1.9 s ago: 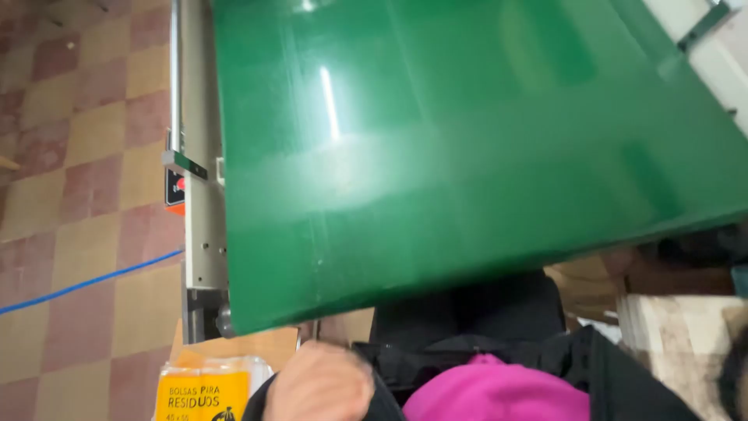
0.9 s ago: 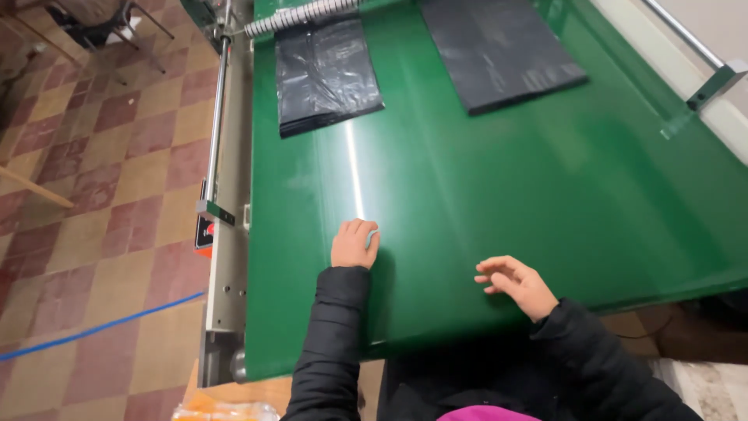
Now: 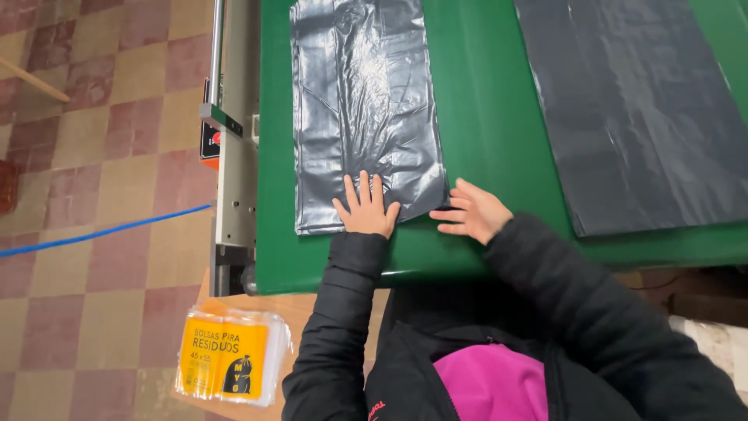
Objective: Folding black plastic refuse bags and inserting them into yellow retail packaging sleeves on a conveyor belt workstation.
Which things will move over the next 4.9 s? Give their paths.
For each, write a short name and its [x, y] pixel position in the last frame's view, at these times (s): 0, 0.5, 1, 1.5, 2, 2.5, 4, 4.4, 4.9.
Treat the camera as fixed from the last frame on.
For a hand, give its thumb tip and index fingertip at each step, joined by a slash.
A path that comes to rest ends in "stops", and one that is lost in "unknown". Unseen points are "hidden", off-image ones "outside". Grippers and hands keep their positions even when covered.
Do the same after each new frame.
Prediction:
glossy black refuse bag bundle: [366, 111] [379, 139] [398, 119] [382, 112] [392, 154] [425, 166] [407, 187] stops
matte black refuse bag bundle: [637, 111] [637, 111] [637, 111] [637, 111] [637, 111] [637, 111] [637, 111] [616, 105] [585, 148]
left hand: [397, 205]/[375, 177] [360, 261]/[355, 236] [352, 156]/[351, 147] [345, 146]/[342, 141] [335, 159]/[331, 152] [402, 171]/[388, 140] [547, 239]/[546, 208] [611, 238]/[607, 201] [527, 152]/[513, 152]
right hand: [460, 180]/[443, 192] [461, 221]/[480, 235] [474, 91]/[476, 93] [441, 71]/[447, 53] [475, 181]/[458, 167] [400, 181]/[407, 140] [722, 195]/outside outside [742, 155]/[713, 168]

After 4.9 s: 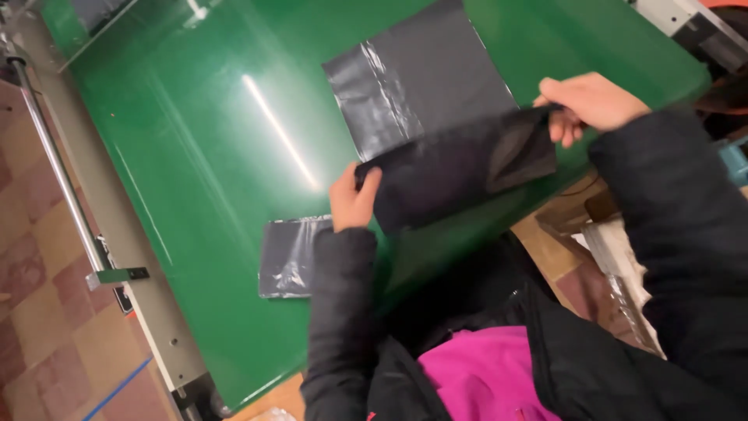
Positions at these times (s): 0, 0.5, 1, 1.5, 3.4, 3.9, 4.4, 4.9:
matte black refuse bag bundle: [442, 129] [423, 123] [444, 150] [441, 154] hidden hidden [458, 150] [523, 230]
yellow packaging sleeve: hidden hidden hidden hidden outside outside [191, 364] [399, 148]
left hand: [380, 174]/[372, 178] [362, 152]/[361, 150] [363, 153]/[357, 157] [390, 195]/[374, 178] outside outside [254, 343]/[247, 334] [428, 170]/[421, 164]
right hand: [544, 90]/[534, 107] [446, 49]/[483, 16] [507, 100]/[501, 83] [532, 161]/[505, 142] unknown

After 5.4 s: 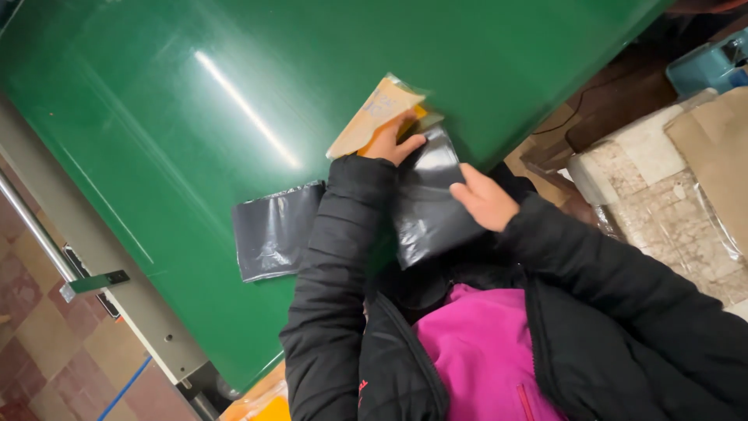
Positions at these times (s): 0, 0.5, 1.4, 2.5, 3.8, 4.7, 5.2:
glossy black refuse bag bundle: [277, 232] [277, 232] [277, 232] [294, 234] hidden [410, 229] [383, 251]
matte black refuse bag bundle: [432, 199] [419, 181] [503, 296] hidden hidden hidden hidden
yellow packaging sleeve: [380, 117] [375, 118] [460, 257] [401, 112] hidden [453, 93] [453, 93]
yellow packaging sleeve: [267, 407] [267, 407] [267, 407] [267, 407] outside [289, 197] [281, 186]
left hand: [418, 130]/[411, 114] [365, 165]/[350, 152] [430, 309]/[425, 305] [265, 226]/[249, 224] outside [337, 213]/[329, 209] [349, 188]/[347, 182]
right hand: [459, 181]/[455, 166] [432, 133]/[441, 120] [541, 239]/[527, 256] [382, 158]/[369, 123] unknown

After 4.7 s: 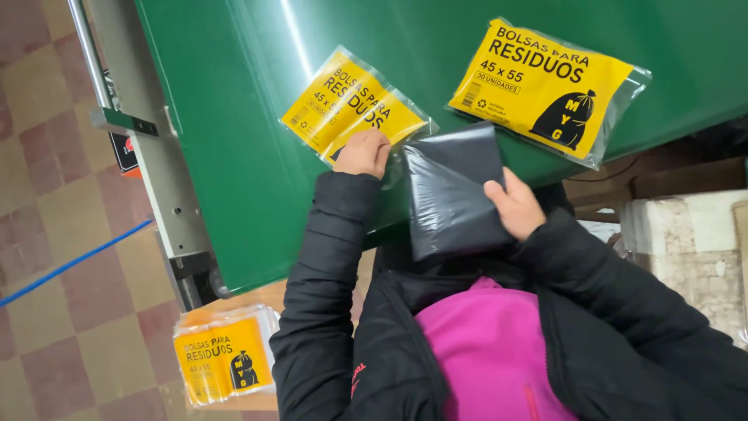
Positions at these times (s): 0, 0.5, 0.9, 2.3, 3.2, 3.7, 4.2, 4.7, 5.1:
glossy black refuse bag bundle: [456, 192] [416, 207] [408, 182] hidden hidden hidden hidden hidden hidden
yellow packaging sleeve: [543, 91] [543, 91] [543, 91] [543, 91] hidden hidden hidden outside [732, 325]
yellow packaging sleeve: [354, 115] [352, 100] [358, 91] outside [538, 81] [535, 89] [683, 69] [726, 288] [702, 302]
left hand: [392, 149]/[387, 143] [414, 131]/[415, 124] [354, 170]/[343, 170] [484, 75]/[474, 62] [578, 106]/[562, 45] [583, 113]/[563, 53] [631, 118]/[704, 51] [709, 222]/[726, 209] outside/[744, 244]
right hand: [485, 185]/[478, 168] [421, 182]/[427, 160] [431, 122]/[435, 123] outside/[609, 9] [610, 75]/[614, 62] [610, 69]/[612, 68] [743, 69]/outside outside outside/[747, 350]

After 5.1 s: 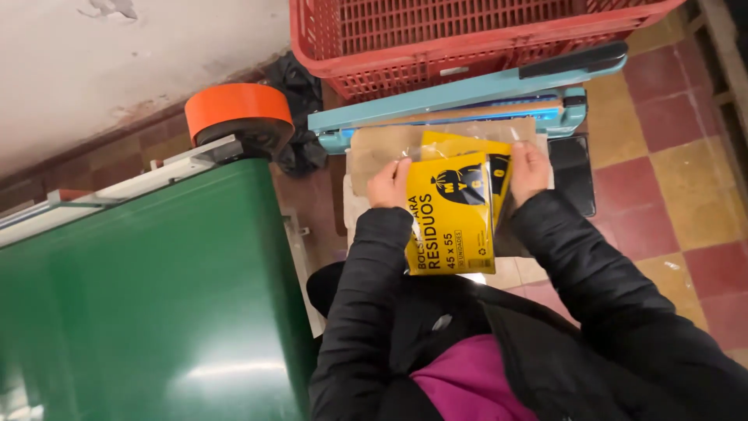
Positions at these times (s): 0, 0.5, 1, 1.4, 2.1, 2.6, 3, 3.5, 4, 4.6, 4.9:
yellow packaging sleeve: [485, 158] [502, 177] stops
yellow packaging sleeve: [449, 214] [413, 191] [399, 181] [396, 177] stops
blue heat sealer arm: [467, 91] [467, 91] [467, 91] [467, 91] [467, 91] [456, 105] [449, 109] [447, 110] [443, 122] [440, 116] [431, 118]
left hand: [405, 161]/[402, 165] [369, 146]/[364, 149] [405, 171]/[388, 154] [442, 177]/[420, 140] [476, 204]/[462, 161] [480, 190]/[459, 147] [473, 180]/[458, 139] [480, 178]/[476, 144] [430, 180]/[408, 150] [396, 192]/[365, 171] [370, 190]/[361, 191]
right hand: [516, 146]/[508, 153] [537, 111]/[534, 114] [484, 171]/[487, 134] [454, 184]/[458, 139] [512, 126]/[506, 107] [494, 90]/[497, 85] [500, 92]/[494, 89] [501, 94]/[496, 92] [500, 110]/[498, 105] [496, 104]/[501, 99] [499, 103]/[505, 99]

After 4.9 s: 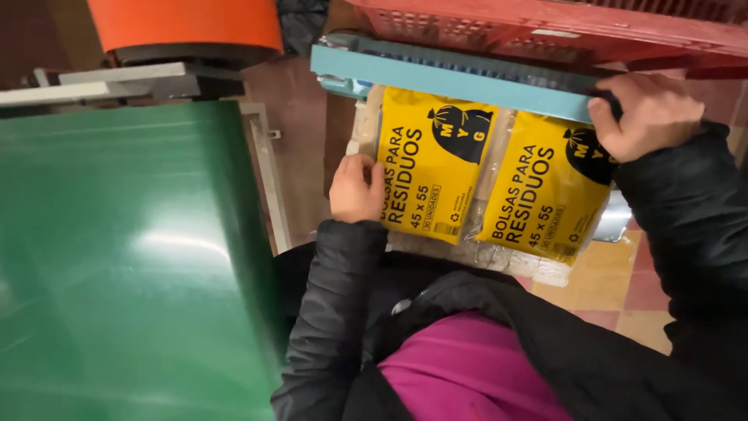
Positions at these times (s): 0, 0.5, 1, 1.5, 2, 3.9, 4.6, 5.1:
yellow packaging sleeve: [547, 187] [547, 187] [547, 187] [547, 184] [545, 160] hidden hidden hidden
yellow packaging sleeve: [432, 166] [432, 166] [429, 167] [437, 168] [426, 228] hidden hidden hidden
blue heat sealer arm: [497, 88] [491, 83] [500, 89] [554, 125] [554, 125] hidden hidden hidden
left hand: [382, 163]/[369, 162] [389, 146]/[372, 143] [383, 132]/[371, 130] [400, 128]/[393, 122] [396, 213]/[397, 191] outside outside outside
right hand: [601, 96]/[610, 92] [605, 99]/[611, 93] [605, 92]/[612, 81] [583, 183]/[614, 163] [574, 152]/[580, 144] unknown

